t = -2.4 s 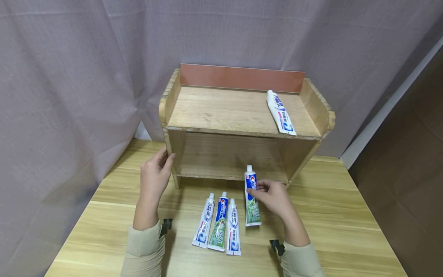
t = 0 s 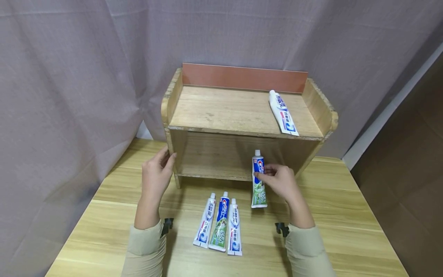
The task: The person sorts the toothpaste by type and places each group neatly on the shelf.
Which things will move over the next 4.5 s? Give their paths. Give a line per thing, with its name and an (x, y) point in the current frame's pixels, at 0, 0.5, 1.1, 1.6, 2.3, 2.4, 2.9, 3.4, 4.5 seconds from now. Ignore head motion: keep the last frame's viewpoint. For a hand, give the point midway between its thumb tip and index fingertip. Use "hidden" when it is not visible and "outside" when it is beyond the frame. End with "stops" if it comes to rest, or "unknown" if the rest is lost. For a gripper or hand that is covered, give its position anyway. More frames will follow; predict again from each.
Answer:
blue and green toothpaste tube: (258, 180) (260, 175) (260, 171) (260, 168) (261, 165) (261, 164) (261, 162) (261, 160) (260, 158)
right hand: (266, 172) (267, 167) (268, 163) (268, 160) (269, 157) (269, 157) (268, 154) (268, 152) (268, 149)

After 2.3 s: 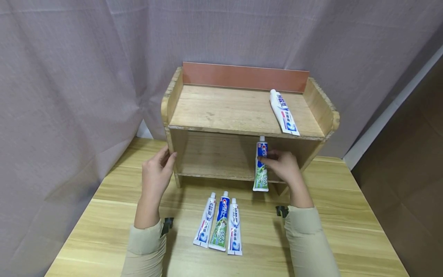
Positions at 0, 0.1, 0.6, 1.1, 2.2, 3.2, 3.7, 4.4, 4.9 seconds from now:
right hand: (269, 157) (269, 156) (269, 154) (269, 151) (269, 149) (269, 148) (271, 148) (272, 150) (271, 155)

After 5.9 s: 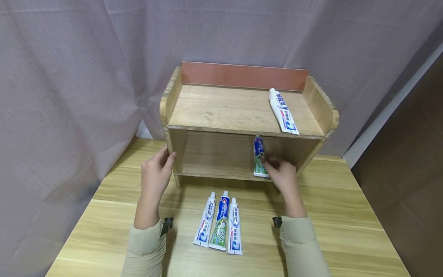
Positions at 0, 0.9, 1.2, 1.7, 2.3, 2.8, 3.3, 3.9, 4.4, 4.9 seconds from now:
right hand: (272, 160) (272, 163) (273, 163) (273, 165) (274, 166) (274, 166) (276, 167) (276, 170) (276, 178) (266, 185)

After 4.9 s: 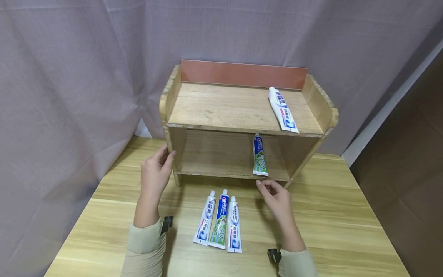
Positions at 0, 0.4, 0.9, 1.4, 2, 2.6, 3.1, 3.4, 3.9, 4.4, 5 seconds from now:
right hand: (265, 184) (257, 190) (252, 195) (248, 199) (244, 206) (242, 211) (241, 214) stops

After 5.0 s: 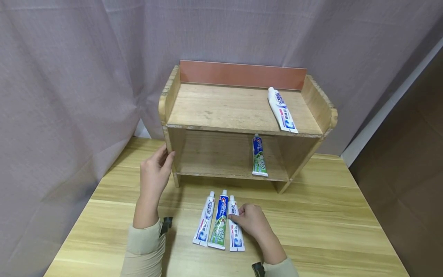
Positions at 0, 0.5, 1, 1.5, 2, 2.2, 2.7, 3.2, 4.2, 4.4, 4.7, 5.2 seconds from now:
white toothpaste tube: (235, 224) (239, 222) (240, 222) (239, 221) (240, 220) (239, 220) (239, 218) (238, 215) (240, 211) (240, 210) stops
right hand: (241, 217) (242, 215) (243, 215) (243, 214) (243, 212) (243, 212) (243, 210) (243, 208) (244, 204) stops

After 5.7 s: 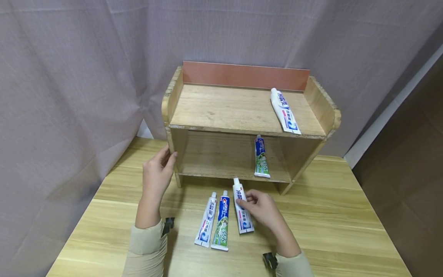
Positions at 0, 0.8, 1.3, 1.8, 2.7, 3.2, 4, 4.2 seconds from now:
white toothpaste tube: (242, 206) (241, 206) (241, 202) (241, 200) (241, 195) (240, 193) (239, 187) (239, 187)
right hand: (247, 201) (247, 199) (246, 196) (246, 195) (246, 189) (245, 188) (244, 183) (244, 182)

